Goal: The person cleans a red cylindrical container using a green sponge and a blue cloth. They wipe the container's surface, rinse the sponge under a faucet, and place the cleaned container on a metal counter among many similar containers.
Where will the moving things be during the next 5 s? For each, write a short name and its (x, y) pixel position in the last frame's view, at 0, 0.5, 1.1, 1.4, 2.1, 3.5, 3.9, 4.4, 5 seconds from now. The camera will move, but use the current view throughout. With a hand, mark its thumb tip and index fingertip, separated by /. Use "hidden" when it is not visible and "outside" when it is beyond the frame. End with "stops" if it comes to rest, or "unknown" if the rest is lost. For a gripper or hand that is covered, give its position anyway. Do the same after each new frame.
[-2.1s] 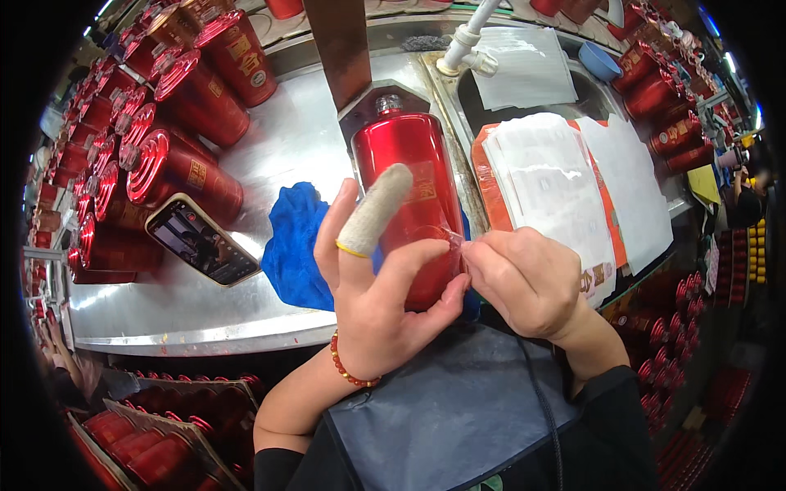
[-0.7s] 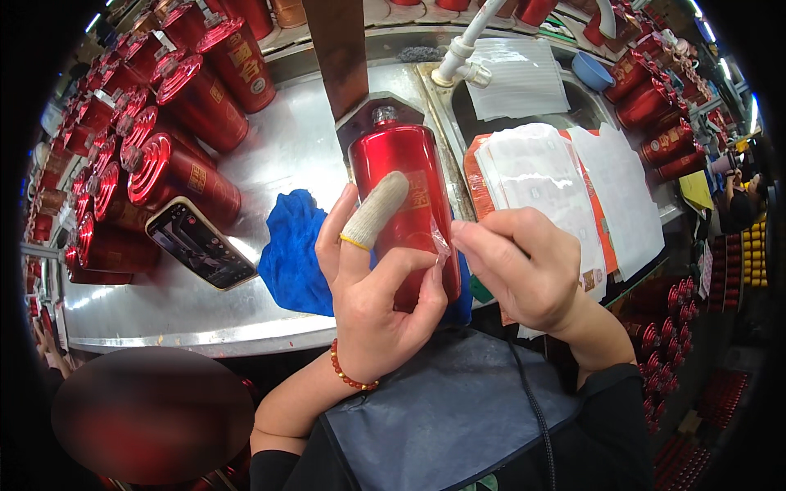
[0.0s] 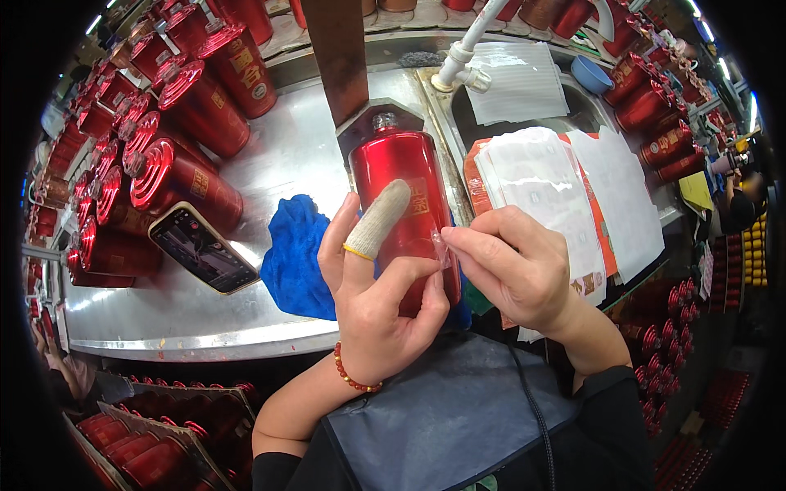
green plastic scraper: (476, 295) (498, 306) (502, 304) (496, 298) (501, 299) (499, 292) (501, 285) (497, 304) (497, 284)
left hand: (424, 275)/(428, 270) (435, 281)/(436, 272) (440, 293)/(439, 276) (430, 296)/(438, 277) (410, 272)/(349, 202) (429, 218)/(391, 165) (419, 211)/(389, 168) (401, 260)/(359, 190) (387, 252)/(359, 192)
right hand: (464, 249)/(452, 228) (456, 246)/(451, 243) (464, 241)/(461, 239) (459, 236)/(459, 237) (451, 251)/(446, 209) (451, 252)/(439, 194) (457, 240)/(436, 196) (446, 262)/(432, 206) (451, 227)/(429, 207)

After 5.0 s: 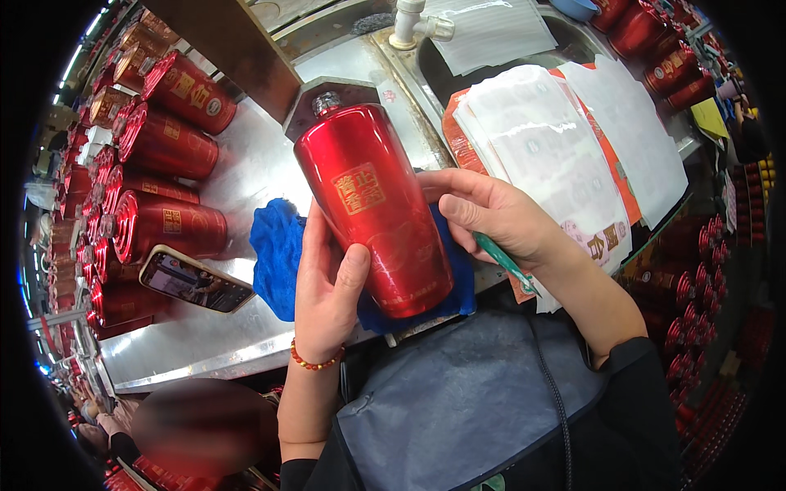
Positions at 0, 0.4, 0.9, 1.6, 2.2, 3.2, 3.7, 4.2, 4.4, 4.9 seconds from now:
green plastic scraper: (500, 257) (498, 274) (496, 274) (503, 267) (500, 276) (496, 280) stops
left hand: (363, 246)/(328, 184) (357, 245)/(326, 186) (369, 238)/(336, 180) (375, 224)/(339, 171) (386, 201)/(345, 153) (370, 241)/(333, 178) (368, 240)/(332, 178) (379, 252)/(332, 181) (387, 257)/(333, 182) unknown
right hand: (432, 202)/(410, 180) (429, 231)/(406, 183) (431, 231)/(413, 180) (433, 229)/(417, 175) (433, 239)/(419, 176) (424, 238)/(410, 178) stops

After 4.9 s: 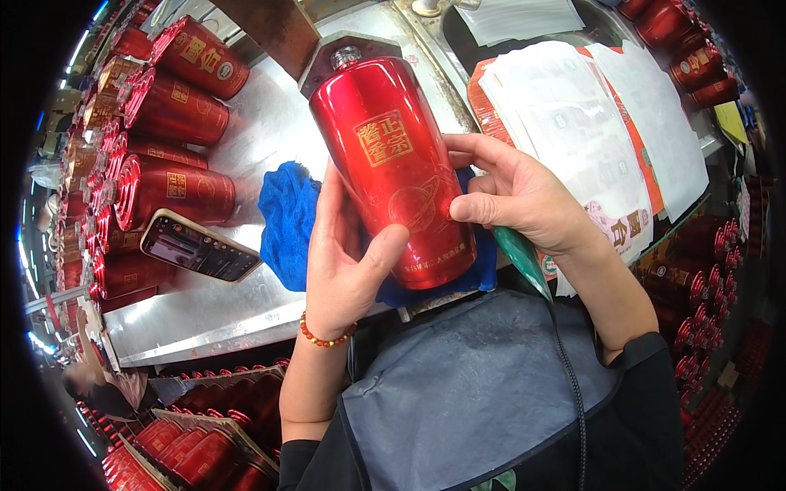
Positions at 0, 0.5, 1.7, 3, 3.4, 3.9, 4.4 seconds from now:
green plastic scraper: (519, 258) (520, 255) outside (507, 206) (502, 219) (506, 217) (510, 220)
right hand: (446, 209)/(432, 142) (449, 207)/(431, 145) (401, 61)/(386, 41) (465, 142)/(462, 163) (437, 171)/(445, 166) (438, 180)/(447, 171) (440, 176)/(449, 173)

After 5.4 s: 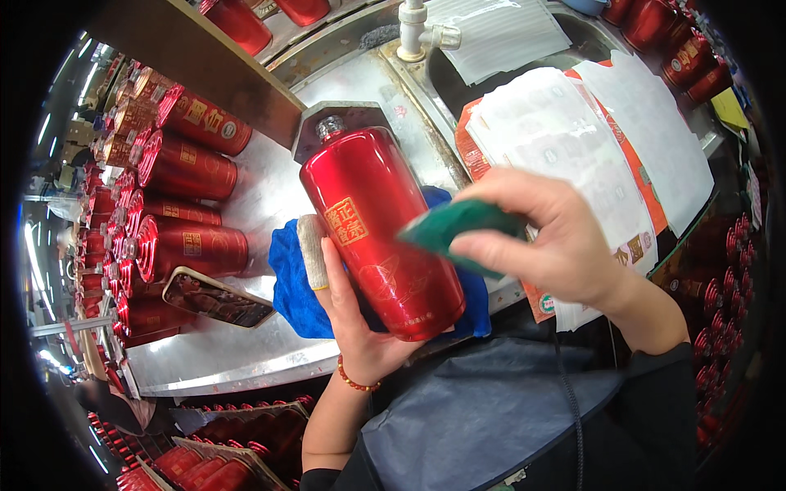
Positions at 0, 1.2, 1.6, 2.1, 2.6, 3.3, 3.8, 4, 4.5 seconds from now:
red bottle with gold emblem: (381, 228) (390, 226) (390, 223) (390, 222) (374, 223) (391, 226) stops
green plastic scraper: (461, 230) (484, 208) (493, 205) (487, 316) (482, 274) (435, 373) (418, 374) (427, 278) (455, 333)
left hand: (448, 317)/(322, 240) (444, 324)/(335, 218) (415, 284)/(337, 210) (441, 306)/(336, 216) (428, 310)/(353, 230) (442, 303)/(325, 225) (449, 298)/(332, 226) (449, 304)/(334, 226) (443, 305)/(334, 222)
right hand: (466, 228)/(455, 199) (490, 219)/(458, 194) (491, 225)/(481, 188) (513, 319)/(483, 318) (486, 274)/(479, 251) (473, 355)/(424, 357) (460, 342)/(413, 342) (479, 276)/(436, 271) (487, 314)/(453, 322)

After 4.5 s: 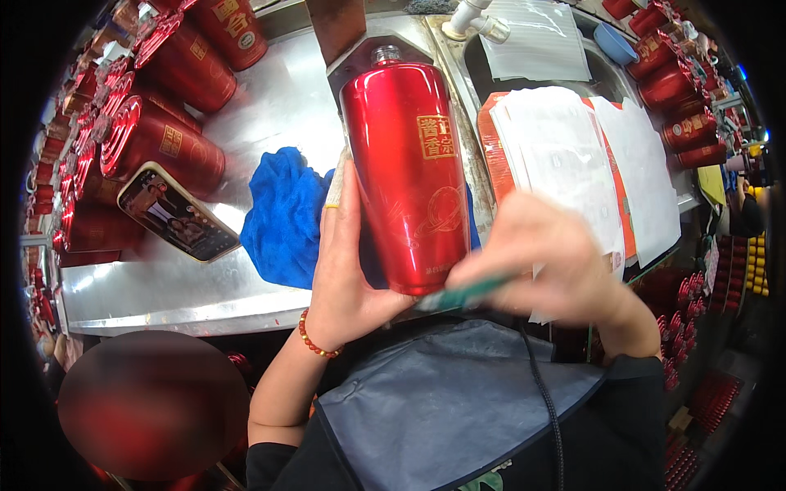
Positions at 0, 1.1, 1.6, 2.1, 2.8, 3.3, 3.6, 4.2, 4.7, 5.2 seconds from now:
red bottle with gold emblem: (407, 173) (390, 163) (394, 161) (403, 180) stops
green plastic scraper: (457, 296) (392, 262) (390, 205) (577, 101) (548, 96) (549, 81) (561, 49) (523, 61) (538, 82) (550, 89)
white backing paper sheet: (536, 43) (536, 43) (536, 43) (536, 43) (536, 43) (539, 24) (546, 33) (539, 29) stops
left hand: (429, 273)/(350, 153) (416, 283)/(346, 170) (418, 283)/(335, 177) (423, 290)/(338, 178) (433, 284)/(351, 170) (431, 282)/(348, 168) (431, 284)/(349, 169) (429, 282)/(345, 167) (425, 283)/(337, 170) (445, 293)/(354, 168)
right hand: (488, 283)/(462, 283) (445, 244)/(442, 225) (450, 200)/(437, 181) (552, 59)/(566, 80) (513, 79)/(506, 77) (524, 51)/(519, 42) (545, 16)/(541, 11) (501, 29)/(495, 24) (503, 68)/(493, 52) (515, 72)/(511, 59)

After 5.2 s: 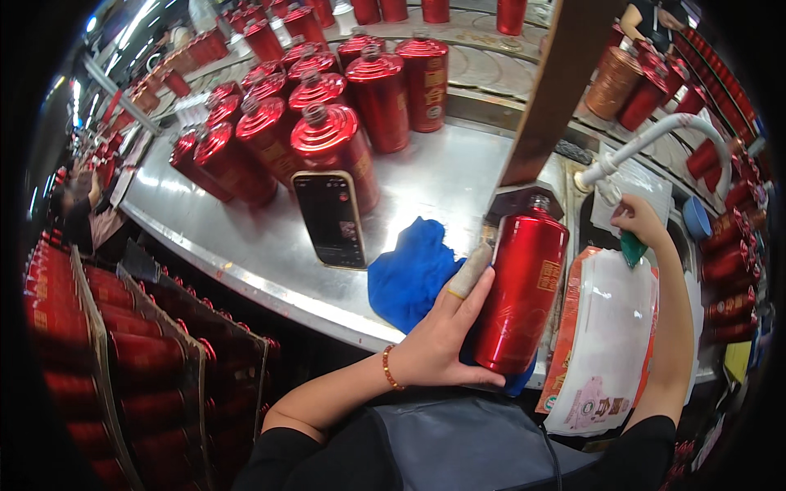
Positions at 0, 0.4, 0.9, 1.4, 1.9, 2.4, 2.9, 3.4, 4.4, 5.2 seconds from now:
green plastic scraper: (632, 248) (629, 247) (610, 246) (634, 231) (652, 256) (653, 251) (676, 214) (714, 250) (691, 373) (708, 418)
white backing paper sheet: (636, 196) (636, 196) (636, 196) (636, 196) (636, 196) (635, 202) (648, 194) (691, 213) (693, 334) (678, 323)
left hand: (500, 376)/(493, 266) (328, 244)/(269, 190) (270, 211)/(236, 183) (301, 258)/(270, 226) (312, 259)/(286, 228) (321, 262)/(296, 227) (323, 270)/(298, 235) (336, 275)/(314, 240) (418, 369)/(383, 298) (460, 378)/(456, 305)
right hand: (612, 225)/(613, 212) (607, 222)/(610, 213) (589, 228)/(599, 208) (623, 215)/(631, 214) (649, 249)/(652, 255) (649, 238)/(650, 242) (674, 179)/(671, 181) (723, 218)/(720, 214) (703, 343)/(707, 338) (736, 373)/(740, 364)

